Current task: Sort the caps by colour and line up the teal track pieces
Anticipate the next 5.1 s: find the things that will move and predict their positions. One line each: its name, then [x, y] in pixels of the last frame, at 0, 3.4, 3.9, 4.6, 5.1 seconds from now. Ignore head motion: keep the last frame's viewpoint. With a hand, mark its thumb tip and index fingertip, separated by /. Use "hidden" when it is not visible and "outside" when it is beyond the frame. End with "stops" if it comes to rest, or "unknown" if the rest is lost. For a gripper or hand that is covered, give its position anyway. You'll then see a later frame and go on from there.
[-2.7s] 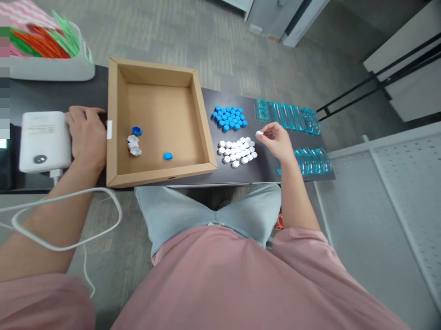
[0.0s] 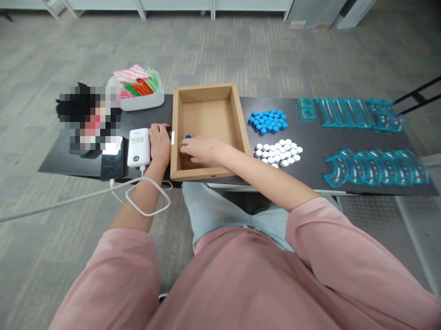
curved teal track piece: [337, 170] [321, 165] [334, 166] stops
right hand: [190, 156]/[186, 158] [314, 172]/[316, 161] [328, 175]/[327, 165] [230, 153]/[223, 148] [190, 147]/[184, 144]

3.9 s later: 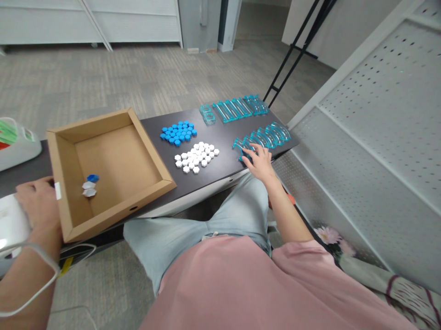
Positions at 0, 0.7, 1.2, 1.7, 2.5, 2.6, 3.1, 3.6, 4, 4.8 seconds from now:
white cap: [89, 192] [89, 192] [93, 187] [191, 138] hidden hidden hidden hidden hidden hidden
white cap: [88, 185] [88, 185] [88, 185] [88, 185] [88, 185] [88, 185] [88, 185] [115, 162] hidden hidden
left hand: [72, 183]/[57, 170] [61, 186]/[64, 178] [63, 186]/[67, 175] [61, 187]/[64, 176] [59, 185]/[62, 176] [59, 185]/[62, 176] [63, 185]/[68, 176] [63, 185]/[67, 176] [60, 185]/[64, 175] [59, 185]/[66, 177]
right hand: [243, 157]/[241, 150] [145, 175]/[139, 173] [99, 188]/[89, 188] [190, 143]/[192, 135] [206, 168]/[201, 163] [206, 166]/[200, 161] [110, 180]/[101, 178] [114, 164]/[109, 162] [192, 172]/[195, 170] [161, 174]/[159, 172]

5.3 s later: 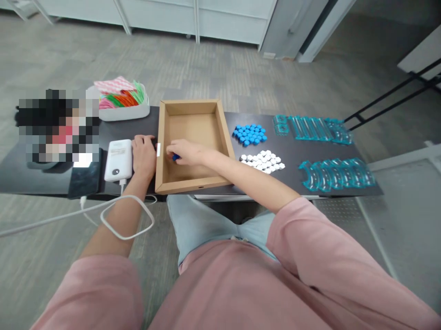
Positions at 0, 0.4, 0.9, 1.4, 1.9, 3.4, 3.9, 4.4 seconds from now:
blue cap: [175, 157] [269, 129] [267, 132] hidden hidden hidden hidden hidden
shallow cardboard box: [194, 145] [194, 145] [194, 145] [196, 147] [193, 134] [195, 149] stops
left hand: [153, 145]/[156, 139] [154, 146]/[155, 139] [145, 140]/[152, 140] [168, 154]/[166, 140] [160, 157]/[149, 133] unknown
right hand: [179, 158]/[172, 159] [265, 130]/[267, 127] [269, 135]/[269, 133] [283, 165]/[282, 166] [280, 174]/[278, 175] [265, 182]/[272, 191] [268, 181]/[277, 189] [269, 181]/[277, 189]

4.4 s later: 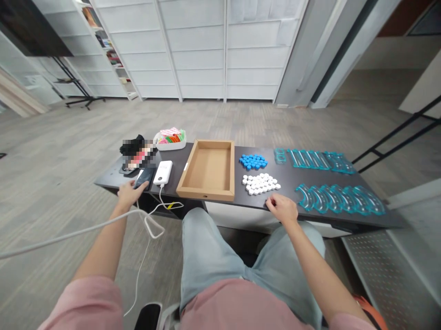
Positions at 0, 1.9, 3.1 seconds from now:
black smartphone: [143, 179] [145, 187] [145, 190]
left hand: [149, 180]/[138, 182] [129, 190]/[139, 195] [133, 192]/[149, 192]
right hand: [267, 199]/[274, 206] [141, 195]/[141, 201] [144, 200]/[142, 203]

